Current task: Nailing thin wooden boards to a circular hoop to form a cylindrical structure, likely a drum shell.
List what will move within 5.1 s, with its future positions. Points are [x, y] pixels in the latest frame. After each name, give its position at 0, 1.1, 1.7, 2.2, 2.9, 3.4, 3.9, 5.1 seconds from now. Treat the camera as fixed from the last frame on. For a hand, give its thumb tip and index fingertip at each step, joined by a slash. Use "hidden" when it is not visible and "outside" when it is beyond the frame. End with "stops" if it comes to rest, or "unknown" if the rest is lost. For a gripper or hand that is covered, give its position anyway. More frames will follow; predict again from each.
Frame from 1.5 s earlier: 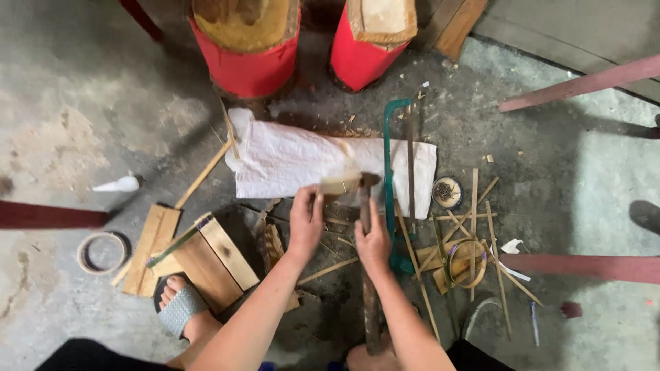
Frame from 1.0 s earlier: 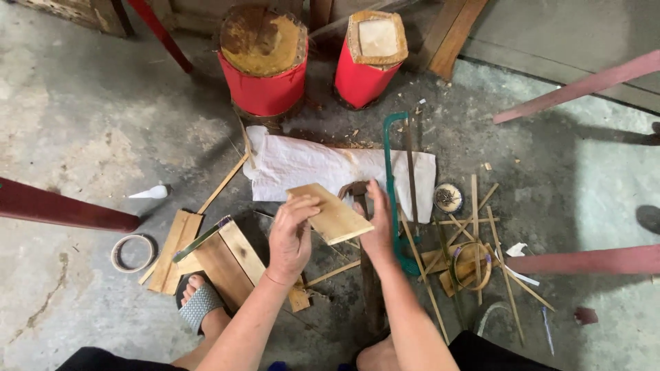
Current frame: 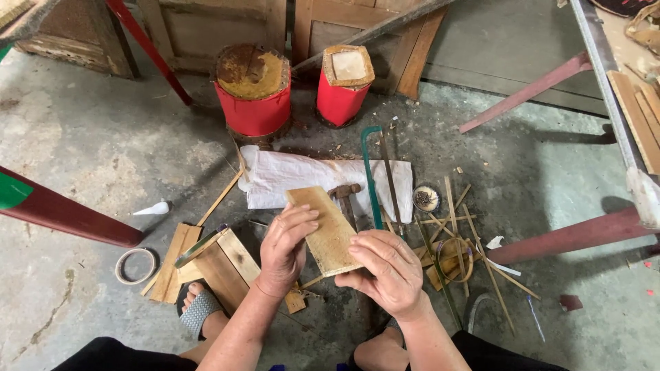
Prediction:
thin light wooden board: [326, 230] [356, 238] [335, 255] [336, 245] [334, 264] [333, 255] stops
bamboo hoop with attached boards: [221, 268] [221, 268] [221, 268] [221, 268] [221, 268] [221, 268] [226, 269] [253, 233]
left hand: [309, 232]/[315, 225] [342, 244]/[342, 229] [329, 224]/[329, 213] [333, 230]/[326, 219] [327, 226]/[328, 222] [207, 243]/[203, 224] [191, 261]/[188, 263] [242, 209]/[240, 211]
right hand: [336, 278]/[352, 248] [376, 229]/[378, 204] [339, 233]/[337, 217] [344, 235]/[347, 226] [337, 235]/[341, 218] [340, 233]/[338, 229] [332, 237]/[328, 234] [334, 239]/[328, 233]

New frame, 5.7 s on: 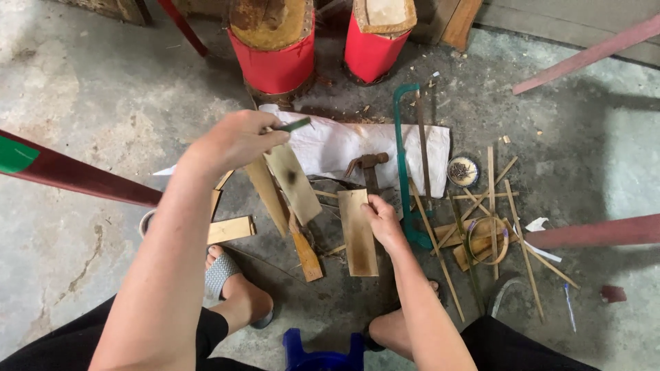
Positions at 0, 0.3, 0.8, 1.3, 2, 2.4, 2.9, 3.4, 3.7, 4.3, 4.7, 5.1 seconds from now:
thin light wooden board: [358, 233] [354, 204] [340, 172] [342, 178] [340, 173] [340, 173] [340, 174] [336, 174] [336, 179] [343, 181] [341, 187] [349, 212]
bamboo hoop with attached boards: [282, 177] [316, 159] [320, 135] [314, 137] [316, 132] [315, 133] [316, 132] [316, 132] [316, 134] [312, 139] [309, 141] [307, 151]
left hand: [288, 138]/[282, 138] [328, 133]/[322, 137] [346, 116]/[341, 118] [338, 117]/[346, 109] [326, 184]/[301, 152] [317, 187]/[307, 151] [317, 186]/[305, 150] [316, 184]/[304, 150] [315, 185]/[301, 152] [310, 185]/[294, 157] [309, 186]/[292, 158] [308, 191]/[290, 166]
right hand: [363, 206]/[360, 201] [361, 177]/[367, 162] [342, 141]/[353, 126] [342, 143]/[350, 131] [342, 146]/[348, 140] [343, 146]/[349, 136] [344, 146]/[350, 133] [339, 147]/[351, 137] [340, 153]/[351, 139] [349, 152]/[356, 145] [345, 157]/[353, 150] [359, 187]/[366, 178]

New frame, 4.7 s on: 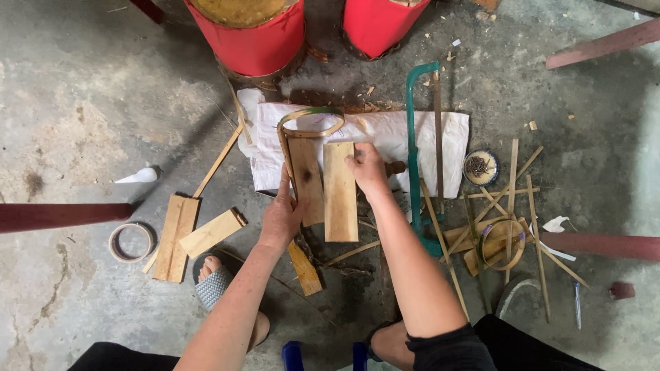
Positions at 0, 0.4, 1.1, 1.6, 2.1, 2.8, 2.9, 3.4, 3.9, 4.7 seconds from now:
thin light wooden board: [340, 192] [350, 224] [357, 235] [371, 247] [371, 254] [369, 270] [372, 269] [383, 273] [375, 301] [382, 277]
bamboo hoop with attached boards: [303, 168] [301, 179] [308, 200] [308, 199] [301, 205] stops
left hand: [303, 200]/[281, 166] [303, 206]/[280, 176] [307, 226]/[285, 193] [311, 236]/[279, 206] [301, 241]/[291, 227] [359, 261]/[356, 258] [367, 263]/[363, 263] [371, 270]/[367, 269] [388, 283]/[380, 273] [389, 290]/[391, 265]
right hand: [345, 157]/[354, 147] [362, 195]/[370, 182] [369, 210]/[369, 208] [382, 223]/[381, 223] [380, 233]/[380, 234] [391, 262]/[395, 253] [377, 270]/[381, 260] [390, 272]/[384, 270] [397, 274]/[388, 293] [392, 272]/[382, 285]

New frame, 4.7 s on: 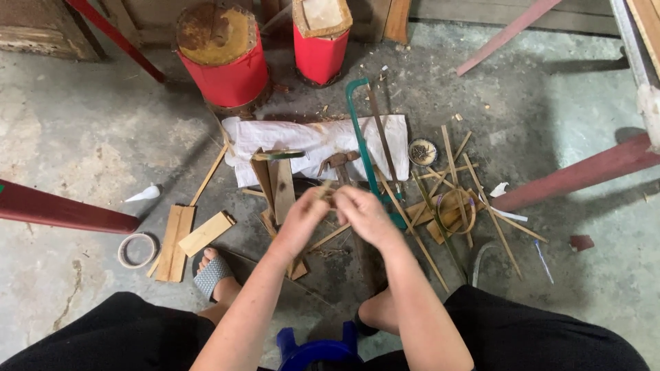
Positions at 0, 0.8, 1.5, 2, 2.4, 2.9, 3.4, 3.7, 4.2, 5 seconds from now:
thin light wooden board: [330, 201] [290, 218] [283, 207] [296, 195] [304, 202] [296, 230] [272, 212] [256, 210] [284, 220] [323, 248]
claw hammer with wooden handle: [359, 227] [358, 207] [370, 223] [382, 238] [404, 239] [416, 250] [395, 218] [375, 208] [378, 223] [392, 226]
left hand: [330, 198]/[336, 192] [266, 172]/[308, 171] [267, 185]/[299, 153] [295, 202]/[309, 171] [301, 201]/[322, 197] [292, 192]/[319, 198] [235, 165]/[283, 157] [215, 167]/[261, 156] [277, 182]/[306, 184] [309, 210]/[314, 211]
right hand: [338, 199]/[334, 213] [346, 194]/[349, 193] [354, 220]/[362, 180] [356, 243]/[359, 195] [388, 241]/[374, 194] [394, 264]/[366, 222] [369, 215]/[374, 182] [366, 217]/[370, 198] [374, 231]/[379, 215] [446, 145]/[443, 137]

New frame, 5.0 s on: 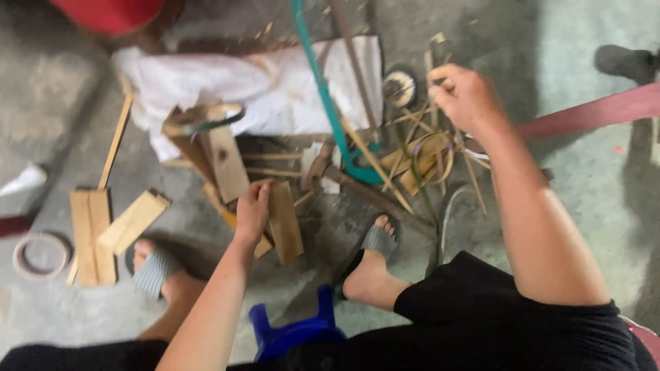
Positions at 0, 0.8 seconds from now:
green-framed hacksaw: [335, 93] [334, 77]
left hand: [266, 185]/[271, 183] [303, 178]/[310, 171]
right hand: [434, 91]/[430, 79] [328, 144]/[342, 134]

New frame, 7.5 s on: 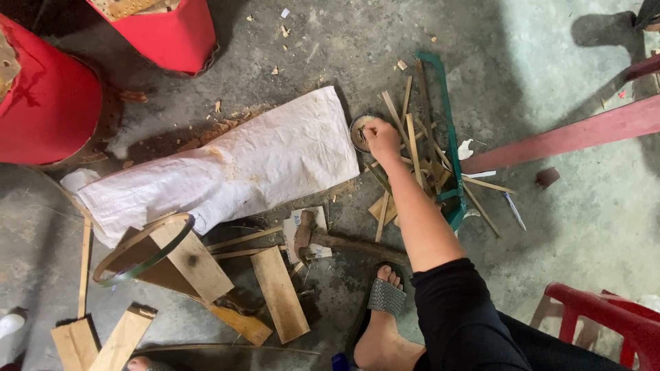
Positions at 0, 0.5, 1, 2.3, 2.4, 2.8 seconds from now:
bamboo hoop with attached boards: [170, 260] [170, 260] [170, 260] [170, 260] [170, 260] [187, 259]
right hand: [364, 130]/[366, 129] [367, 131]/[365, 130] [332, 176]/[337, 175] [285, 278]/[286, 274] [287, 273]/[289, 268] [292, 291]/[294, 293]

